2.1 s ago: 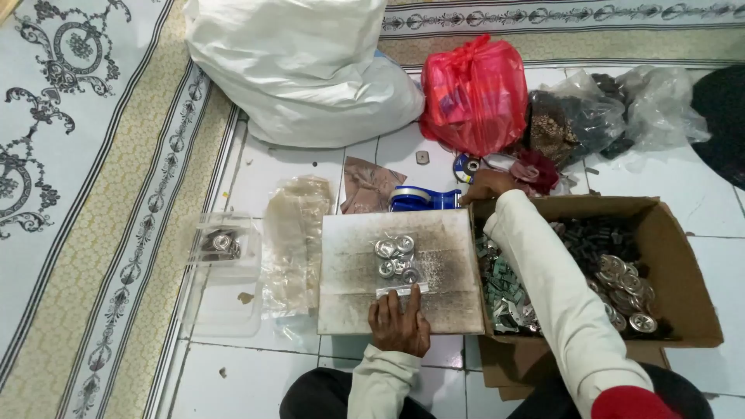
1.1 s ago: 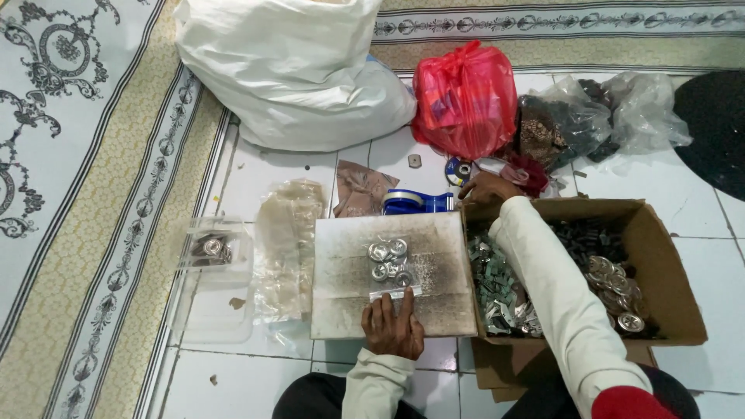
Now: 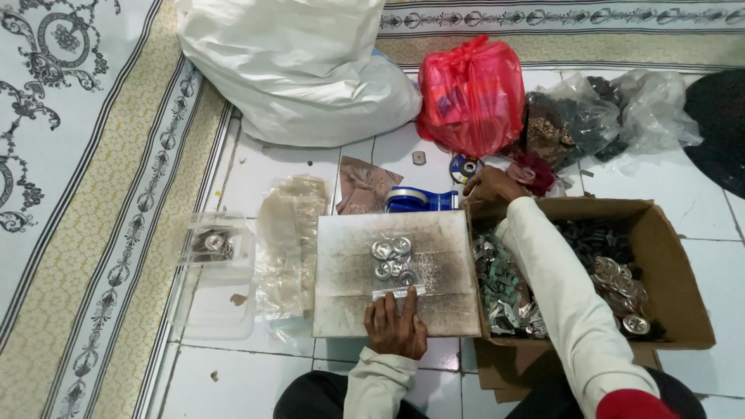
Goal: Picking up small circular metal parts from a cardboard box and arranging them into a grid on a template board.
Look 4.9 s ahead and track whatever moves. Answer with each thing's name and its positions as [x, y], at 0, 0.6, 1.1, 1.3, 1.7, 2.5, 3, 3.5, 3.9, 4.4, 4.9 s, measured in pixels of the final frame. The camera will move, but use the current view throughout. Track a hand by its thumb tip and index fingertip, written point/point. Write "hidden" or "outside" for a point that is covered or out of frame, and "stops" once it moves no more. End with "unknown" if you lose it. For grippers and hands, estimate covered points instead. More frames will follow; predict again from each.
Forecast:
clear plastic packet of metal discs: [395, 263] [395, 263] [395, 263] [395, 263] [395, 263] [395, 263] [395, 263] [398, 258] [408, 255] [406, 266] [406, 268]
left hand: [415, 317]/[410, 288] [416, 320]/[411, 292] [417, 319]/[411, 293] [417, 320]/[412, 295] [418, 319]/[411, 295] [420, 317]/[411, 301] [418, 319]/[412, 293] [404, 301]/[390, 279] [394, 247]/[389, 223] [391, 273]/[384, 277] [385, 278]/[384, 281]
right hand: [465, 204]/[464, 195] [409, 276]/[381, 244] [406, 285]/[369, 256] [405, 283]/[371, 254] [408, 280]/[369, 249] [408, 276]/[377, 239] [405, 262]/[397, 226] [418, 295]/[431, 278] [422, 306]/[427, 300] [424, 290]/[438, 281] [425, 271]/[437, 269]

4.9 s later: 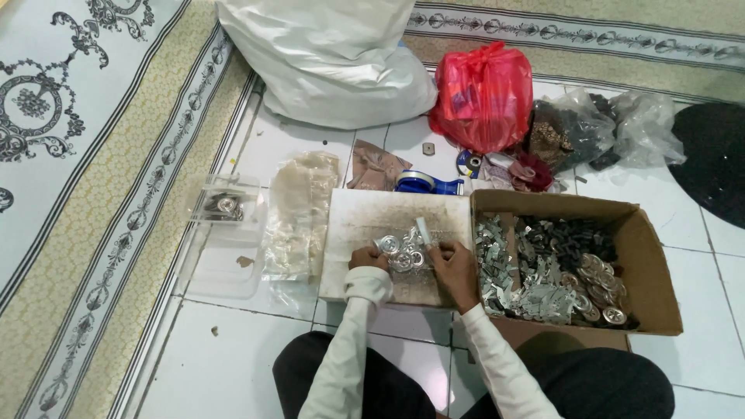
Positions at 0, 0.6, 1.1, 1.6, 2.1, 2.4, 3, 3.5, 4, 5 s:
clear plastic packet of metal discs: [405, 250] [405, 252] [291, 233] [219, 201] [221, 207] stops
left hand: [385, 256]/[384, 259] [387, 262]/[381, 257] [279, 251]/[278, 248] [214, 219]/[212, 219] [278, 259]/[279, 258] [397, 318]/[396, 313] [562, 298]/[561, 296] [578, 288]/[585, 275] [578, 286]/[578, 267] [575, 271]/[573, 268]
right hand: [427, 247]/[437, 248] [426, 252]/[428, 251] [297, 213]/[299, 208] [218, 179]/[219, 173] [296, 242]/[292, 234] [409, 306]/[408, 291] [631, 275]/[629, 275] [609, 274]/[609, 276] [620, 269]/[612, 275] [601, 265]/[600, 246]

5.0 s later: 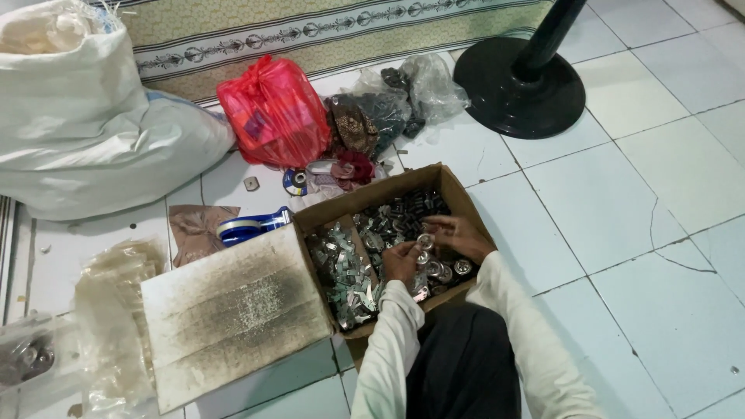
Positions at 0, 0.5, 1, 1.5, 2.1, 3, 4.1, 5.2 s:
round silver metal disc: hidden hidden hidden hidden [246, 306] [171, 302] [162, 303] [155, 304]
round silver metal disc: hidden hidden [444, 232] [431, 247] [270, 295] [182, 296] [199, 288] [199, 287]
left hand: [421, 246]/[420, 243] [415, 244]/[416, 245] [401, 252]/[401, 252] [384, 266]/[386, 268] [247, 304]/[248, 296] [168, 296]/[154, 290] [164, 305]/[154, 301] [427, 269]/[429, 251]
right hand: [426, 239]/[423, 219] [430, 228]/[436, 215] [447, 239]/[449, 236] [429, 246]/[433, 233] [266, 295]/[270, 292] [174, 288]/[173, 283] [193, 290]/[198, 273] [449, 244]/[454, 249]

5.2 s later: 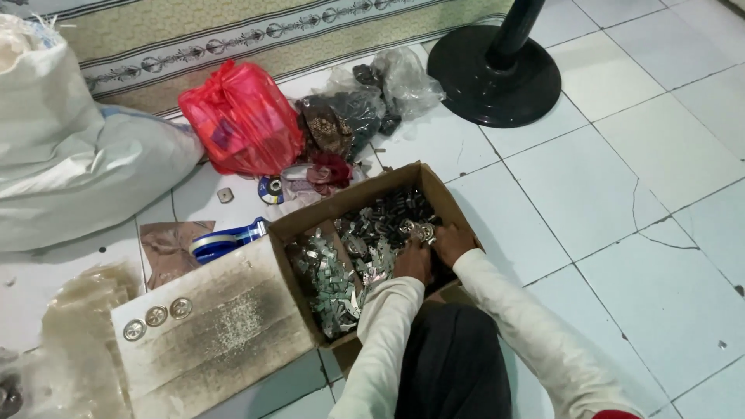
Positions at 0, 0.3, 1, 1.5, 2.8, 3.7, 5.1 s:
round silver metal disc: hidden hidden [409, 247] hidden [219, 289] [205, 292] [203, 293]
round silver metal disc: hidden hidden hidden hidden [241, 280] [224, 283] [224, 283]
left hand: [418, 267]/[420, 248] [415, 260]/[418, 250] [410, 251]/[408, 244] [393, 252]/[393, 253] [213, 295]/[208, 293] [217, 297]/[208, 295] [430, 253]/[426, 247]
right hand: [438, 240]/[444, 244] [435, 233]/[442, 241] [432, 230]/[429, 221] [422, 237]/[414, 225] [244, 275]/[242, 267] [245, 269]/[242, 263] [444, 241]/[446, 241]

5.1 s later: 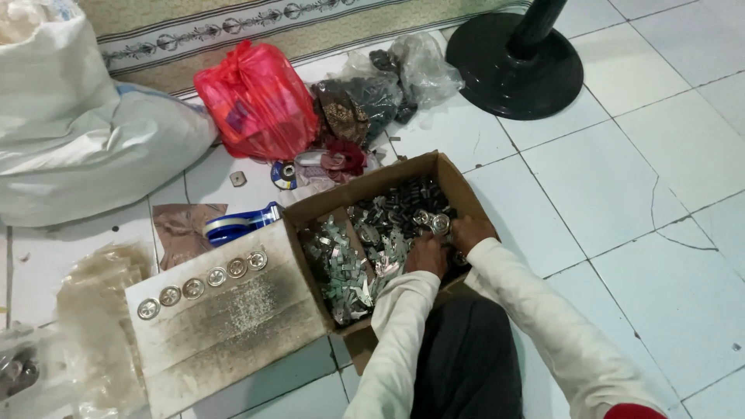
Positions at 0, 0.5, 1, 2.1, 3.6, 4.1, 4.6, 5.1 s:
round silver metal disc: hidden hidden hidden [305, 274] [155, 331] [148, 341] stops
round silver metal disc: hidden hidden hidden [353, 264] [172, 328] stops
round silver metal disc: hidden hidden hidden [364, 258] [190, 319] stops
left hand: [444, 246]/[440, 240] [442, 239]/[443, 231] [437, 237]/[432, 231] [321, 288]/[317, 265] [166, 336]/[150, 332] [204, 314]/[190, 308] [426, 259]/[426, 252] [430, 270]/[428, 255]
right hand: [459, 235]/[461, 235] [443, 231]/[447, 227] [444, 239]/[446, 230] [362, 259]/[365, 251] [194, 314]/[195, 303] [263, 278]/[261, 267] [454, 246]/[460, 235] [454, 250]/[460, 245]

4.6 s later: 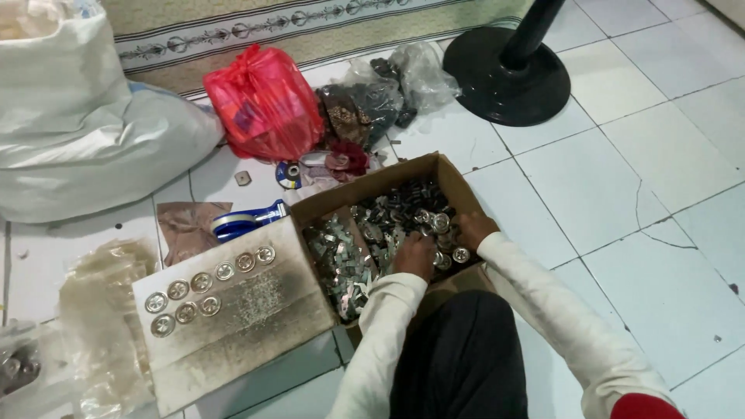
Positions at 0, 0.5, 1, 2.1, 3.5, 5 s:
round silver metal disc: hidden hidden hidden [413, 240] [308, 278] [230, 299]
round silver metal disc: hidden hidden hidden hidden [349, 257] [250, 289]
round silver metal disc: hidden hidden hidden hidden [353, 255] [270, 278]
left hand: [430, 249]/[430, 242] [432, 263]/[430, 249] [435, 254]/[432, 262] [412, 234]/[410, 236] [304, 282]/[299, 280] [226, 299]/[220, 299]
right hand: [456, 238]/[462, 228] [456, 242]/[461, 238] [453, 240]/[456, 239] [440, 243]/[433, 238] [356, 253]/[362, 257] [284, 271]/[281, 257]

